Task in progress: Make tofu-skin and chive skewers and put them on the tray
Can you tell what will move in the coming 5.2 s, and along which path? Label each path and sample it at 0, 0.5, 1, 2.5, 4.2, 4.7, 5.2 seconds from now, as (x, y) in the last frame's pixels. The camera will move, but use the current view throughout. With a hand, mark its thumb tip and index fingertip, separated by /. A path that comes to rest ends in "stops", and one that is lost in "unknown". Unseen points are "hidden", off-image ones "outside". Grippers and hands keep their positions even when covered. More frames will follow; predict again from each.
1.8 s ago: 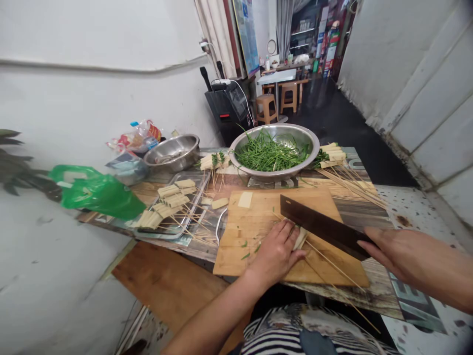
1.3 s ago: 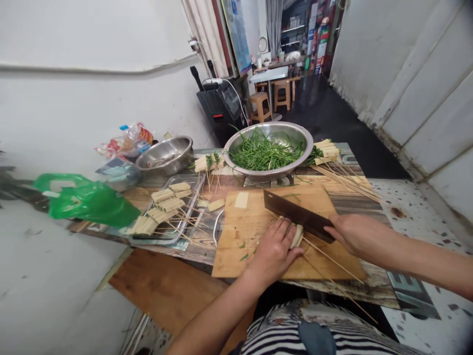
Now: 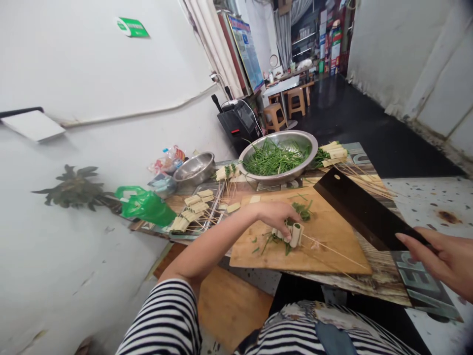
cleaver with wooden handle: (332, 199) (323, 198) (293, 221) (274, 214) hidden hidden hidden
skewered tofu-skin chive rolls: (293, 235) (287, 234) (287, 240) (284, 238) (225, 199) (214, 195) (202, 191)
left hand: (290, 239)/(296, 231) (285, 242)/(291, 237) (289, 261)/(290, 244) (289, 258)/(283, 237) (211, 211)/(218, 189) unknown

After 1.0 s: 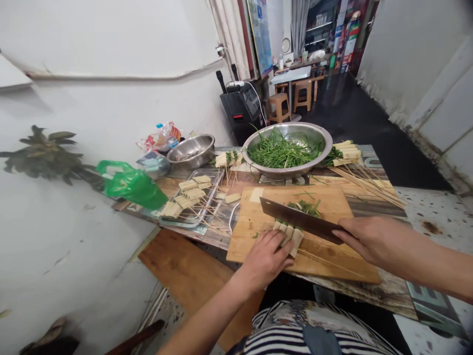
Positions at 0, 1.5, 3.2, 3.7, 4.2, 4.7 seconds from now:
cleaver with wooden handle: (302, 220) (281, 211) hidden hidden hidden hidden
skewered tofu-skin chive rolls: (288, 238) (287, 236) (225, 188) (212, 182) (199, 176) (199, 176)
handful of chive trimmings: (307, 208) (307, 208) (307, 208) (307, 208) (307, 208) (297, 210)
left hand: (292, 261)/(294, 243) (294, 259)/(289, 236) (211, 200)/(221, 176) unknown
right hand: (336, 231)/(344, 237) (307, 217)/(316, 221) unknown

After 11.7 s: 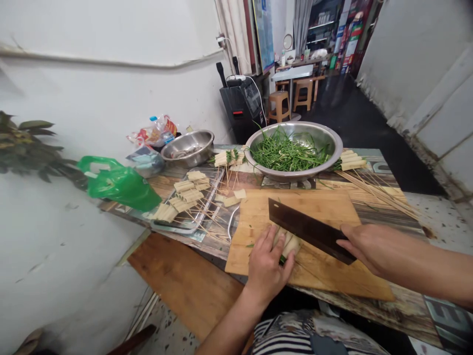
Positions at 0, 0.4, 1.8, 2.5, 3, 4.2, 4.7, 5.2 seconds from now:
cleaver with wooden handle: (302, 219) (296, 212) (342, 198) (324, 218) (318, 216) (315, 218) (303, 213) hidden
skewered tofu-skin chive rolls: (287, 242) (283, 240) (282, 236) (302, 237) (301, 238) (301, 239) (299, 237) (296, 238)
left hand: (290, 253)/(288, 236) (286, 248)/(278, 227) (287, 236)/(316, 226) (306, 260)/(306, 239) (304, 257)/(306, 239) (305, 256)/(304, 240) (305, 258)/(306, 241) (299, 217)/(276, 189)

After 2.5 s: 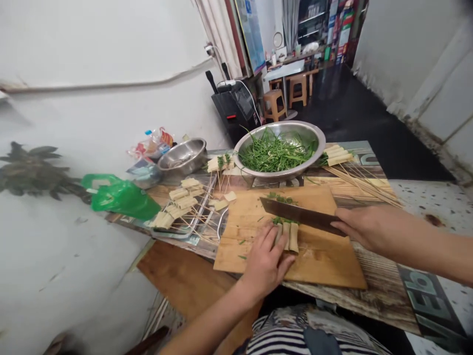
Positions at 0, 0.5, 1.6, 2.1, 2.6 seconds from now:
cleaver with wooden handle: (302, 215) (296, 215) (296, 216) (285, 211) hidden
left hand: (289, 256)/(289, 236) (287, 254)/(289, 236) (288, 252)/(287, 237) (288, 254)/(289, 238) (283, 215)/(263, 189)
right hand: (334, 223)/(343, 226) (329, 214)/(336, 220) (322, 212)/(334, 219) (313, 216)/(321, 219) unknown

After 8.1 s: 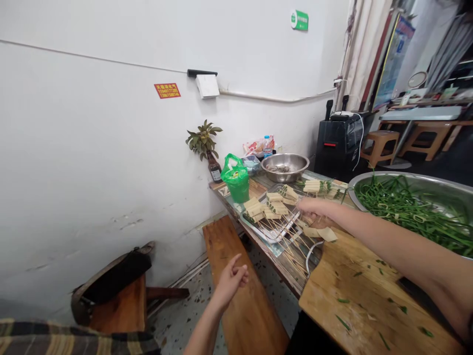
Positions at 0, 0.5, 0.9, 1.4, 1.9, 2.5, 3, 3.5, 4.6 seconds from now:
skewered tofu-skin chive rolls: (271, 213) (271, 213) (271, 213) (271, 213) (271, 213) (271, 213) (271, 213) (274, 212) (278, 206)
left hand: (249, 262)/(243, 253) (263, 230)/(263, 239) (263, 229)/(264, 240) (263, 236)/(264, 243) (268, 227)/(270, 235) (270, 228)/(272, 235) (273, 229)/(274, 234) (273, 230)/(274, 232) (273, 232)/(275, 230)
right hand: (296, 208)/(299, 209) (301, 207)/(302, 199) (287, 198)/(294, 203) (292, 199)/(292, 204) (296, 222)/(296, 227) (283, 218)/(290, 221) unknown

